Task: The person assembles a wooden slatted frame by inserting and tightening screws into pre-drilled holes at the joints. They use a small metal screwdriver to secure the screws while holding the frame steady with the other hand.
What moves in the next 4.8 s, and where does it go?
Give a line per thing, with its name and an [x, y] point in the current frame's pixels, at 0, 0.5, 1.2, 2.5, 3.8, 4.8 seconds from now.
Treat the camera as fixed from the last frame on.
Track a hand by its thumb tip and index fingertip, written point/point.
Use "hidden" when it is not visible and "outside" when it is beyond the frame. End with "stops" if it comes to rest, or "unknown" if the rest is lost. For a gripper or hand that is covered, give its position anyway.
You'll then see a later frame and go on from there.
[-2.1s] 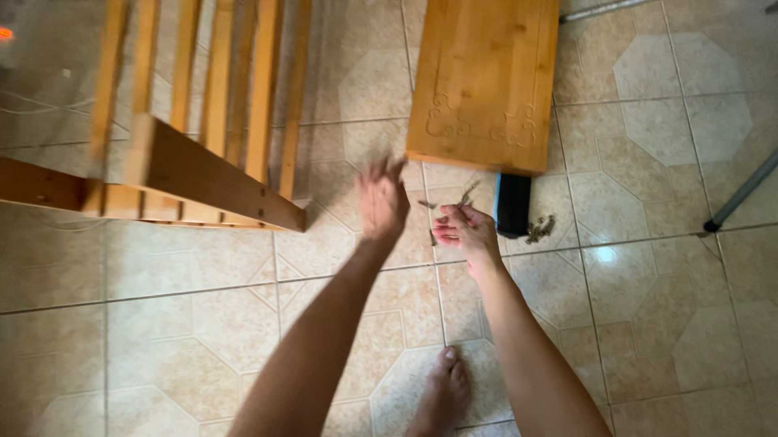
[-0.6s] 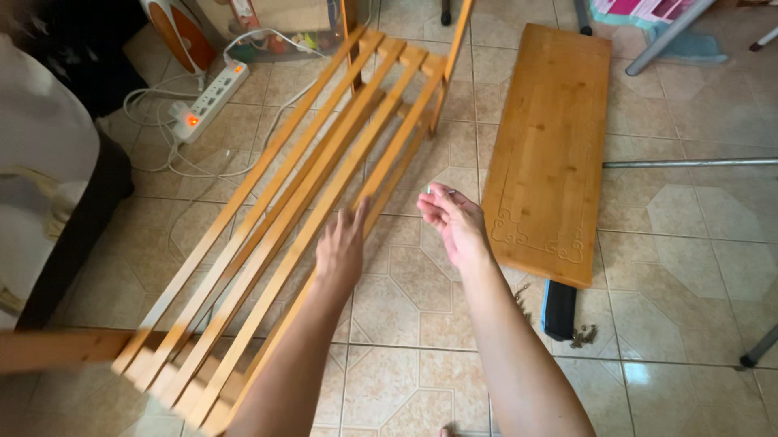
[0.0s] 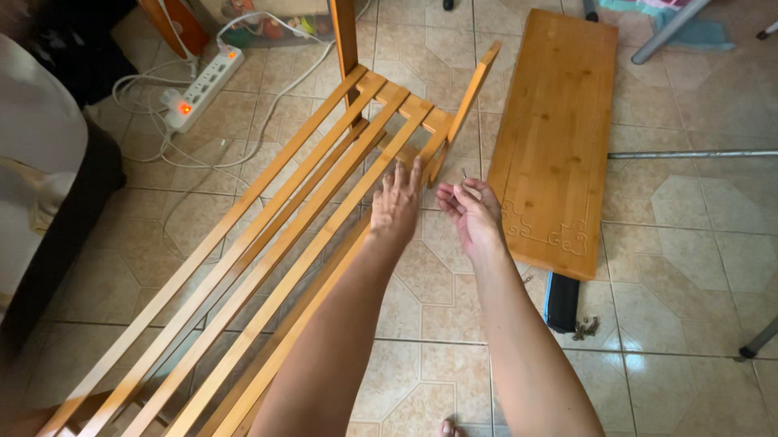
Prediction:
small metal hex key: [463, 178] [453, 228] [420, 214] [417, 223] [433, 208] [431, 215]
left hand: [406, 204]/[414, 152] [364, 266]/[383, 225] [387, 230]/[415, 177] [399, 222]/[415, 177] [390, 224]/[416, 180] [400, 221]/[418, 176]
right hand: [460, 186]/[466, 179] [460, 211]/[451, 213] [431, 214]/[419, 225] [429, 213]/[421, 218] [440, 209]/[439, 209] [427, 228]/[426, 226]

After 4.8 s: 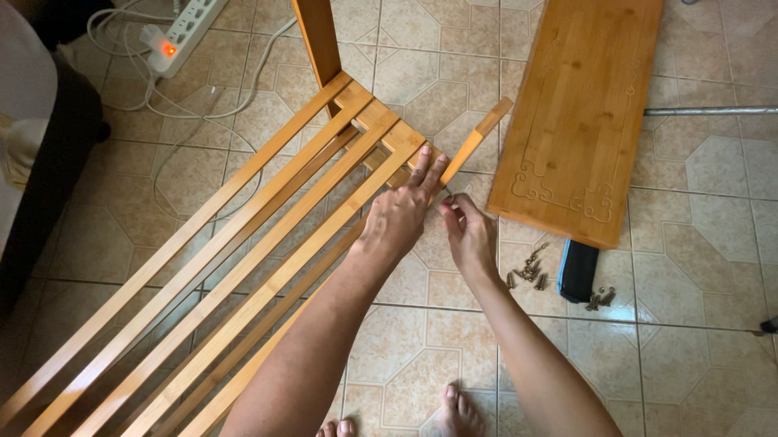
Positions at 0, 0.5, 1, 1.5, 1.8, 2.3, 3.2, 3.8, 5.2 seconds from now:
right hand: [444, 210]/[443, 207] [463, 195]/[462, 183] [466, 189]/[465, 178] [450, 187]/[438, 195] [447, 209]/[444, 202] [459, 189]/[454, 192] [461, 177]/[443, 204] [456, 197]/[452, 194] [449, 198]/[433, 209]

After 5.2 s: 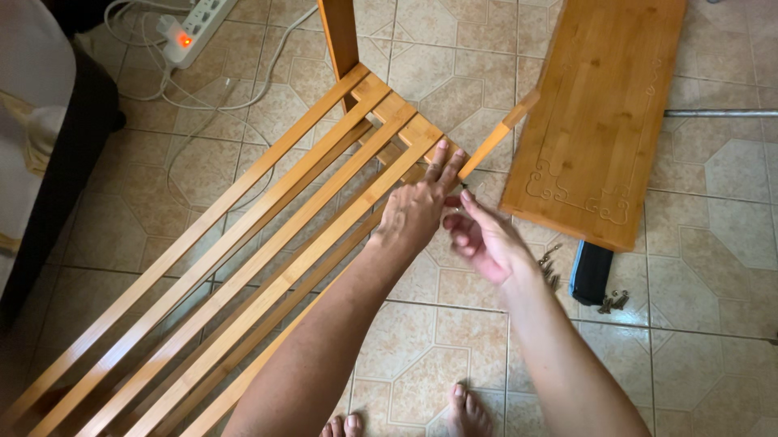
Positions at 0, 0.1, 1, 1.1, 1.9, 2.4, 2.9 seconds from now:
small metal hex key: [467, 192] [474, 194] [473, 193] [475, 191] [472, 196] [479, 190] [488, 186]
right hand: [465, 196]/[447, 206] [460, 201]/[450, 208] [478, 188]/[467, 196] [484, 184]/[474, 195] [465, 199]/[457, 205] [489, 195]/[482, 176] [486, 181]/[486, 182]

